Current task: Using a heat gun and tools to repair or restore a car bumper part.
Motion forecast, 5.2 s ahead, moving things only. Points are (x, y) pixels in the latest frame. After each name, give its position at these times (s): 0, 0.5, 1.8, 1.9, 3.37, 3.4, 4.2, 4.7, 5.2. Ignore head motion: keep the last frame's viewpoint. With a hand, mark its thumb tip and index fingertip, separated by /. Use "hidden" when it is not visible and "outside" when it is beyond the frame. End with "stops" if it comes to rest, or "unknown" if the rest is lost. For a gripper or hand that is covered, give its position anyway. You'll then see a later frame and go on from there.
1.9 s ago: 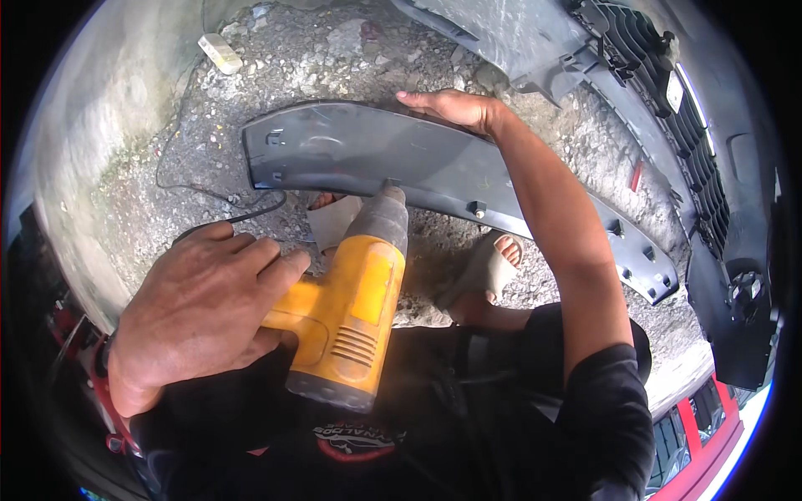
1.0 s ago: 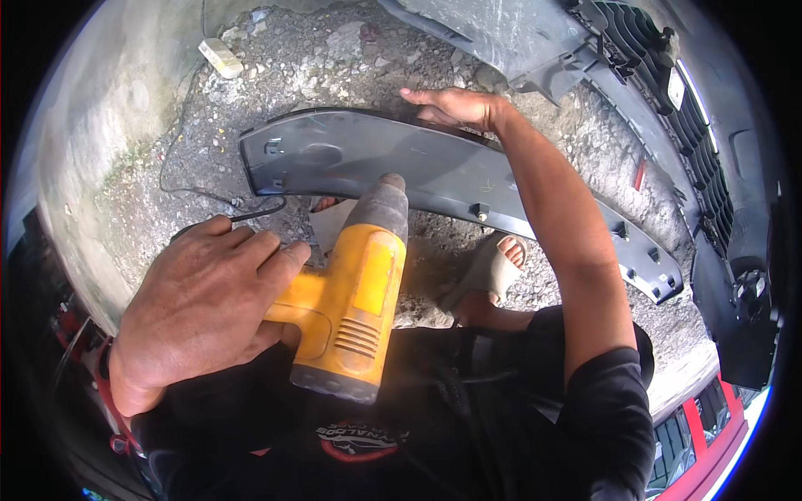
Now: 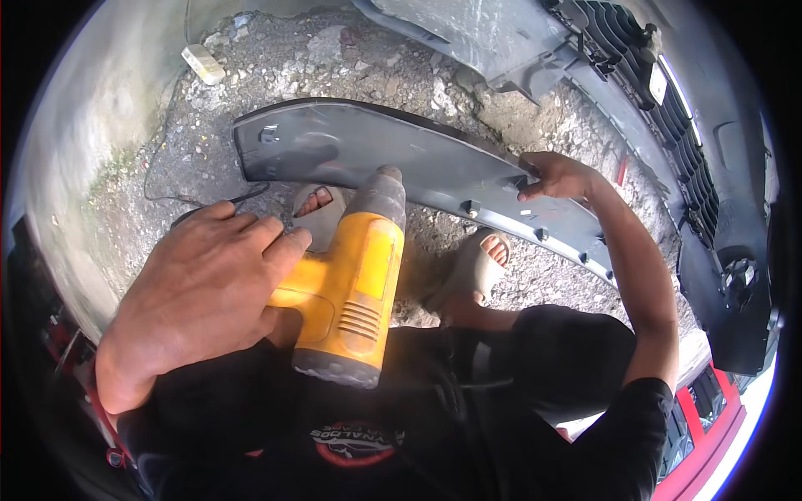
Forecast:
yellow heat gun: (356, 283) (370, 269) (469, 361) (506, 358) (664, 197) (662, 198) (680, 91) hidden hidden
black Montero Sport trim panel: (451, 169) (455, 171) (559, 182) (576, 177) (642, 132) (640, 135) (594, 138) (596, 144) (601, 174)
left hand: (267, 315)/(292, 238) (284, 292)/(309, 219) (289, 396)/(443, 316) (353, 382)/(519, 300) (612, 209)/(672, 154) (614, 204)/(673, 148) (668, 106)/(680, 49) (724, 93)/(681, 21) unknown
right hand: (519, 198)/(520, 173) (531, 204)/(530, 180) (659, 283)/(664, 269) (671, 284)/(676, 269) (680, 213)/(682, 207) (679, 213)/(682, 208) (603, 217)/(633, 196) (600, 205)/(633, 187) (669, 382)/(717, 366)

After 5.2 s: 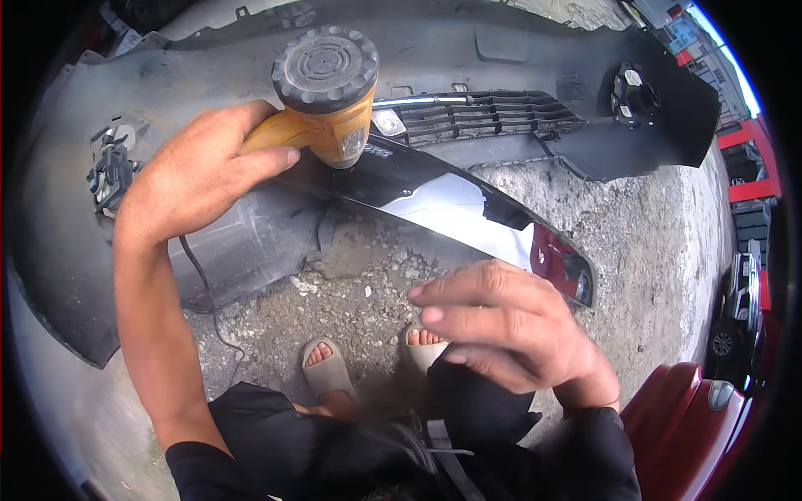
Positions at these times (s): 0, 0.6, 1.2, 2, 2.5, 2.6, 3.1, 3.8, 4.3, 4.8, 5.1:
yellow heat gun: (328, 115) (361, 118) (334, 136) (339, 134) (342, 134) (344, 135) (342, 134) (358, 117) (355, 120) (351, 110) (326, 100)
left hand: (293, 153)/(282, 121) (312, 148)/(305, 115) (290, 174)/(271, 152) (298, 171)/(283, 146) (299, 173)/(285, 144) (300, 174)/(285, 146) (299, 174)/(284, 146) (312, 160)/(293, 133) (312, 159)/(296, 134) (306, 148)/(290, 124) (278, 145)/(264, 118)
right hand: (454, 352)/(429, 315) (363, 435)/(351, 414) (351, 329)/(340, 303) (362, 330)/(349, 299) (364, 328)/(352, 299) (366, 328)/(355, 300) (367, 330)/(356, 301) (379, 331)/(364, 299) (378, 332)/(363, 298) (380, 327)/(366, 295) (375, 243)/(393, 190)

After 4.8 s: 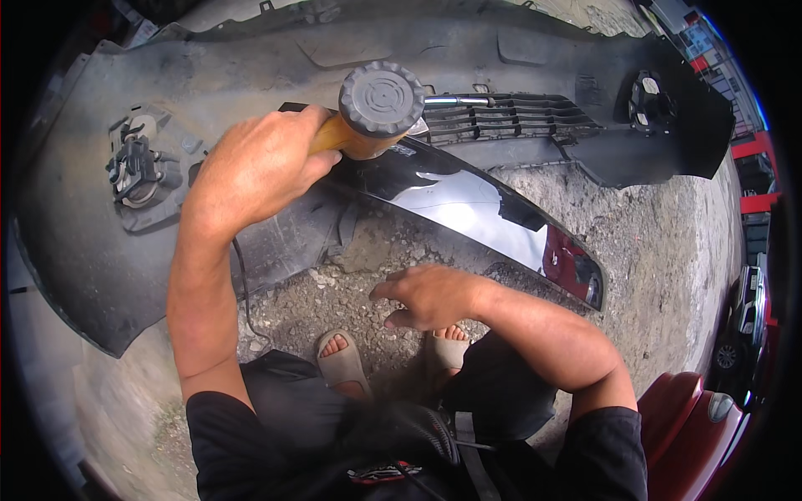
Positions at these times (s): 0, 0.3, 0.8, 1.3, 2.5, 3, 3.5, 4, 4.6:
yellow heat gun: (372, 119) (350, 109) (320, 102) (369, 117) (361, 105) (341, 108) (288, 152) (305, 276) (352, 293)
black Montero Sport trim panel: (461, 203) (461, 203) (461, 203) (461, 203) (461, 203) (461, 203) (443, 194) (425, 189) (437, 179)
left hand: (328, 154)/(312, 129) (302, 151)/(287, 124) (280, 147)/(265, 121) (321, 155)/(309, 125) (325, 145)/(306, 129) (300, 149)/(291, 122) (255, 218)/(245, 190) (273, 323)/(258, 279) (293, 324)/(305, 281)
right hand: (392, 325)/(378, 294) (387, 244)/(404, 193) (321, 286)/(309, 245) (406, 359)/(393, 318) (397, 344)/(383, 309) (389, 314)/(384, 283) (435, 154)/(457, 159) (438, 150)/(462, 160) (444, 141)/(464, 145)

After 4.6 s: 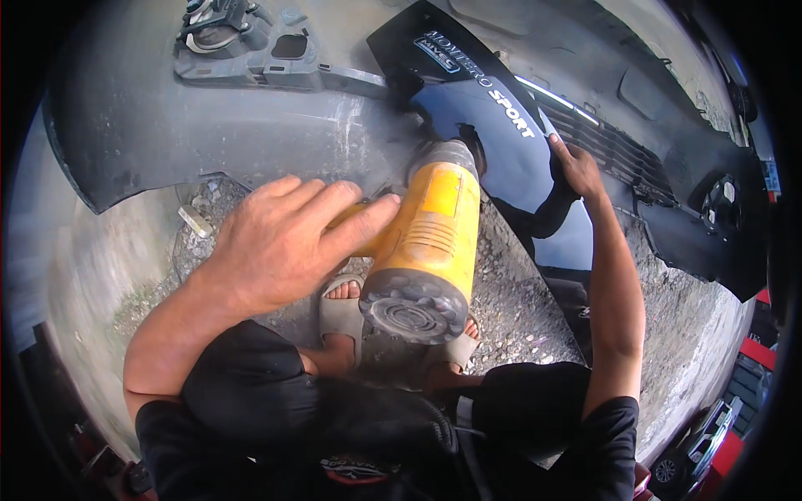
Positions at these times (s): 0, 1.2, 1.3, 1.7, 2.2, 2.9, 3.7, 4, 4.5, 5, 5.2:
yellow heat gun: (429, 240) (396, 91) (402, 91) (389, 123) (436, 229) (441, 243) (504, 309) (510, 316) (496, 298) (445, 291) (412, 282)
black Montero Sport trim panel: (511, 169) (523, 180) (525, 181) (523, 182) (521, 182) (530, 186) (602, 233) (597, 258) (579, 268) (562, 268) (561, 278)
left hand: (334, 249)/(383, 201) (347, 135)/(329, 104) (347, 134)/(331, 103) (341, 179)/(336, 146) (351, 235)/(393, 180) (345, 246)/(400, 199) (401, 269)/(463, 241) (418, 292)/(466, 262) (420, 305)/(465, 252) (381, 323)/(419, 256) (354, 302)/(384, 254)
right hand: (551, 135)/(561, 150) (554, 141)/(566, 163) (553, 146)/(565, 169) (555, 147)/(553, 165) (558, 142)/(552, 157) (566, 139)/(555, 158) (654, 181)/(628, 193) (650, 242)/(624, 249) (631, 280)/(604, 284) (610, 278)/(588, 280) (607, 287)/(585, 287)

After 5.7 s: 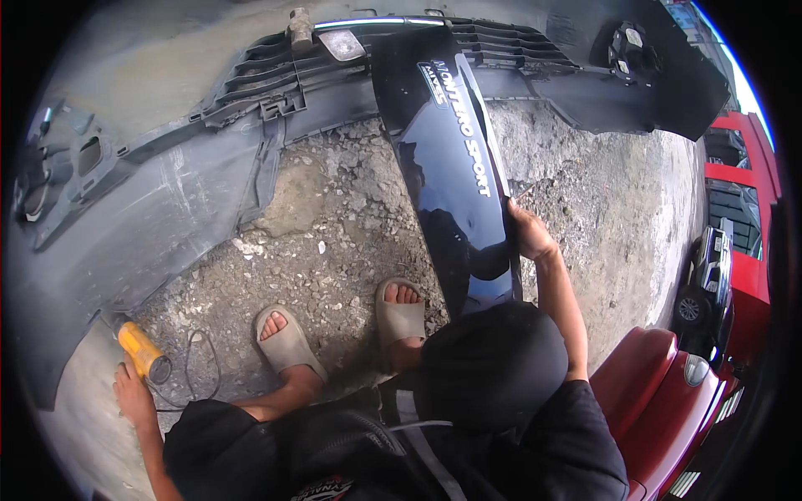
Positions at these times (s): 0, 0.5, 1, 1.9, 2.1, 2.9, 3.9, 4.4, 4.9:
yellow heat gun: (140, 349) (159, 344) stops
black Montero Sport trim panel: (457, 207) (441, 215) (436, 211) (440, 209) (440, 209) (440, 210) (438, 207) (442, 200) (475, 186)
left hand: (138, 378)/(126, 351) (170, 364)/(156, 353) (387, 195)/(377, 176) (391, 190)/(395, 173) (388, 184)/(395, 173) (409, 182)/(391, 165) (410, 199)/(395, 170) (330, 122)/(323, 98) (328, 58)/(339, 32)
right hand: (510, 200)/(489, 203) (489, 216)/(478, 229) (490, 126)/(444, 134) (480, 124)/(448, 133) (479, 126)/(449, 135) (470, 138)/(450, 142) (474, 140)/(453, 144) (481, 194)/(464, 162) (519, 174)/(501, 155)

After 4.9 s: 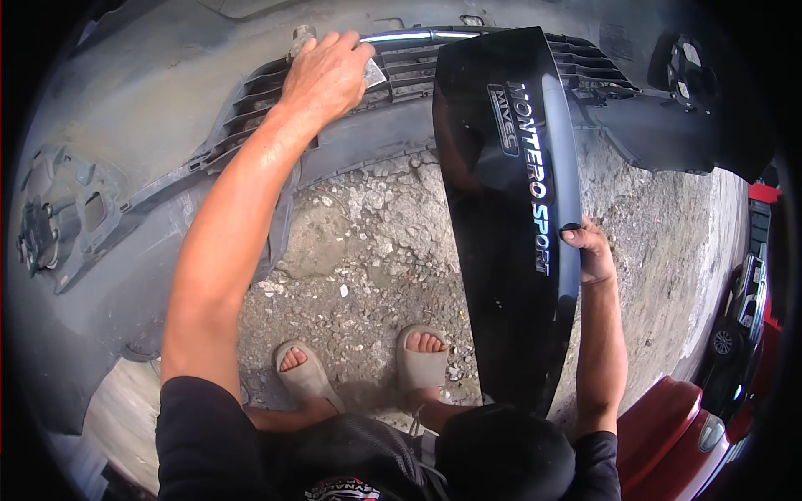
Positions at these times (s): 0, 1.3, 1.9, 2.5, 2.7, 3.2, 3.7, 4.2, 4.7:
black Montero Sport trim panel: (514, 244) (485, 267) (483, 264) hidden hidden hidden hidden hidden hidden
small grey metal block: (371, 73) (418, 245) (445, 235) (377, 218) (360, 241) (409, 239) (420, 234) (397, 229) (425, 235)
left hand: (348, 83)/(359, 50) (412, 261)/(406, 231) (433, 249)/(438, 226) (378, 221)/(365, 198) (363, 245)/(348, 222) (414, 244)/(395, 222) (424, 233)/(404, 217) (394, 226)/(377, 212) (431, 237)/(408, 218)
right hand: (565, 238)/(547, 207) (531, 211)/(505, 206) (524, 204)/(492, 202) unknown

